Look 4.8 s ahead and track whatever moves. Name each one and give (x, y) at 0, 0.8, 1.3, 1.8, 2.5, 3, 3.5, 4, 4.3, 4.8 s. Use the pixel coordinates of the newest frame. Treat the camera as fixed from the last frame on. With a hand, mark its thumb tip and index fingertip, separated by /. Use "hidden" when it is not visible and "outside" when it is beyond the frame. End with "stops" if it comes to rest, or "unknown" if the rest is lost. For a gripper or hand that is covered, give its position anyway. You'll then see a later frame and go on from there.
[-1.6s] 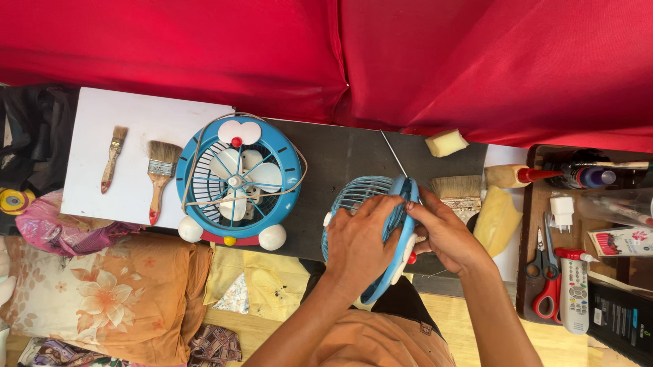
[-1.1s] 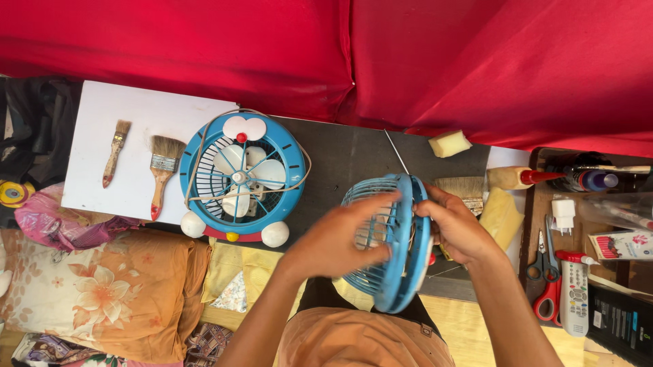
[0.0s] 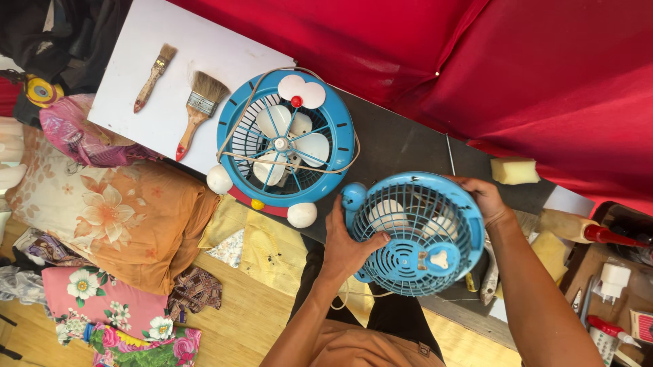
long screwdriver with black and yellow handle: (453, 169) (456, 201) (540, 239) (512, 242) (498, 240) (484, 238) (473, 235) (463, 233) (467, 237) (454, 227)
left hand: (389, 237)/(335, 195) (427, 226)/(398, 167) (421, 217)/(397, 164) (425, 225)/(398, 170) (430, 228)/(402, 171) (430, 232)/(402, 171) (432, 233)/(399, 175) (430, 237)/(390, 181) stops
right hand: (464, 184)/(434, 181) (452, 277)/(479, 265) (567, 280)/(605, 273) (541, 273)/(627, 278) (519, 268)/(603, 271) (492, 281)/(576, 290) (494, 290)/(539, 280) (506, 287)/(555, 267) (511, 290)/(552, 266) (514, 288)/(540, 247)

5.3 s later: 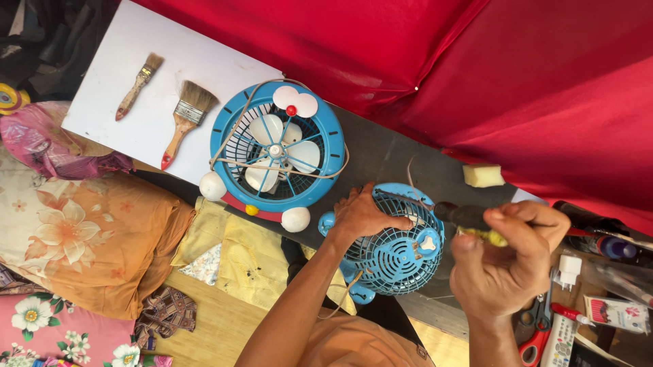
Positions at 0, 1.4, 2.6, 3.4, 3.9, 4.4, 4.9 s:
long screwdriver with black and yellow handle: (438, 210) (423, 203) (427, 200) (420, 193) (421, 186) (422, 190) (420, 194)
right hand: (469, 227)/(498, 204) (455, 224)/(462, 208) (461, 219)/(476, 198) (453, 201)/(470, 175) (447, 199)/(477, 167) (445, 204)/(472, 186) (445, 205)/(466, 194)

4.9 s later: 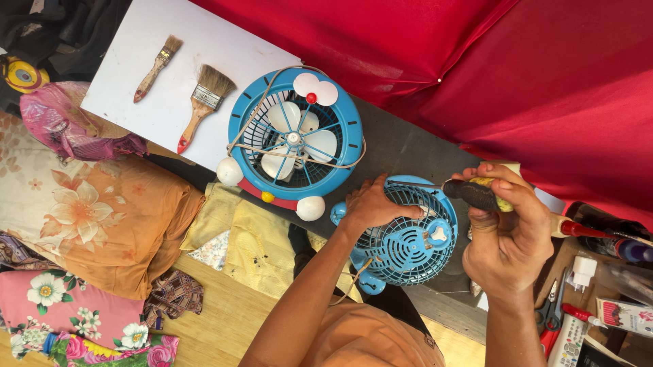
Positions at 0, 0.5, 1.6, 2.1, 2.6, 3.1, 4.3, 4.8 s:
left hand: (422, 219)/(383, 175) (419, 218)/(382, 175) (419, 220)/(372, 185) (421, 215)/(368, 184) (419, 213)/(368, 183) (418, 214)/(367, 183) (401, 201)/(375, 187) (398, 202)/(374, 190)
right hand: (471, 200)/(496, 189) (464, 209)/(477, 190) (452, 224)/(487, 187) (478, 203)/(501, 178) (484, 204)/(503, 176) (475, 210)/(506, 186) (480, 206)/(496, 182) (488, 200)/(497, 180)

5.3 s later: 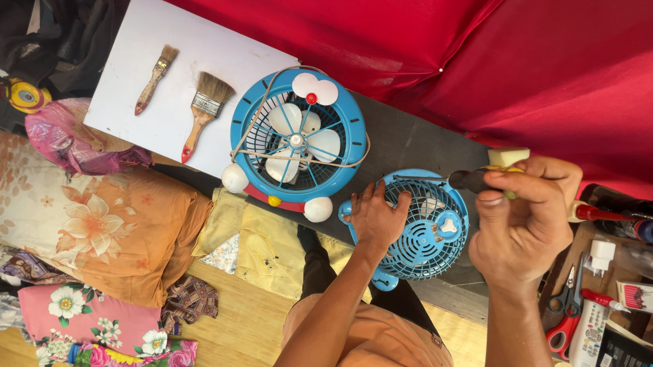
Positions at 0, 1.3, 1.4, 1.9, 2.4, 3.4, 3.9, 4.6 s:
blue Doraemon fan: (413, 225) (412, 226) (412, 225) (412, 223) (410, 229) (417, 235) (406, 214) (429, 222)
long screwdriver with black and yellow handle: (452, 179) (454, 186) (459, 184) (521, 192) (476, 235) (474, 261) stops
left hand: (405, 196)/(381, 185) (402, 195)/(380, 184) (401, 195)/(378, 184) (402, 194)/(379, 182) (415, 202)/(376, 177) (415, 212)/(384, 176) (452, 240)/(422, 211) (402, 223)/(371, 187)
right hand: (488, 187)/(496, 170) (499, 200)/(504, 181) (508, 201)/(513, 172) (596, 206)/(639, 195) (526, 282)/(529, 282) (462, 267)/(454, 250) (430, 223)/(408, 215) (474, 235)/(492, 231)

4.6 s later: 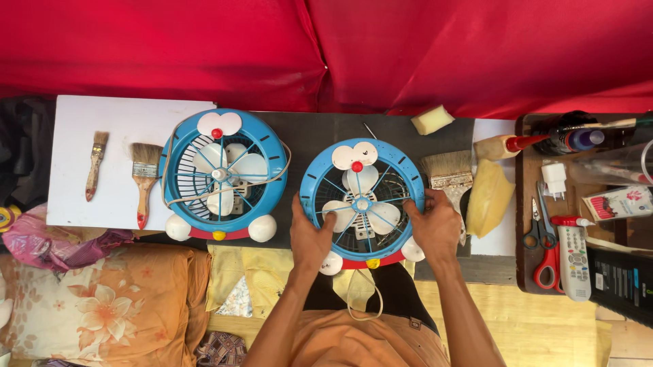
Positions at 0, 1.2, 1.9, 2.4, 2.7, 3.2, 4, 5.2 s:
blue Doraemon fan: (362, 204) (362, 205) (368, 201) (364, 193) (359, 194) (355, 208) (355, 219) (360, 217)
left hand: (332, 213)/(300, 190) (319, 217)/(296, 189) (338, 199)/(315, 176) (319, 250)/(307, 221) (320, 237)/(315, 214) (328, 241)/(314, 213) (333, 207)/(326, 183) (351, 200)/(342, 172)
right hand: (409, 203)/(427, 194) (405, 194)/(429, 184) (326, 271)/(322, 235) (328, 254)/(306, 226) (322, 253)/(302, 224) (350, 254)/(314, 230) (328, 188)/(336, 185) (335, 203)/(350, 189)

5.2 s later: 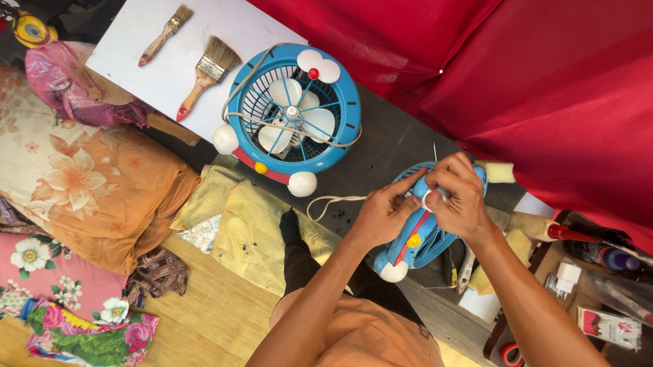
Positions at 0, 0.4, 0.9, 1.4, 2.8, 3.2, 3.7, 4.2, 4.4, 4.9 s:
blue Doraemon fan: (426, 217) (433, 218) (430, 216) (433, 217) (425, 188) (421, 190) (414, 191) (408, 192) (411, 193) (409, 201)
left hand: (424, 198)/(422, 169) (420, 192)/(418, 169) (420, 191)/(419, 169) (411, 195)/(414, 167) (378, 227)/(373, 208) (387, 246)/(382, 218) (388, 240)/(387, 209) (394, 242)/(387, 200) (392, 230)/(388, 191) (408, 242)/(369, 184)
right hand: (421, 194)/(431, 187) (413, 187)/(432, 186) (418, 171)/(427, 183) (420, 179)/(429, 178) (415, 249)/(423, 227) (401, 251)/(417, 226) (396, 261)/(389, 218) (402, 251)/(401, 206) (420, 267)/(434, 221) (417, 256)/(431, 217)

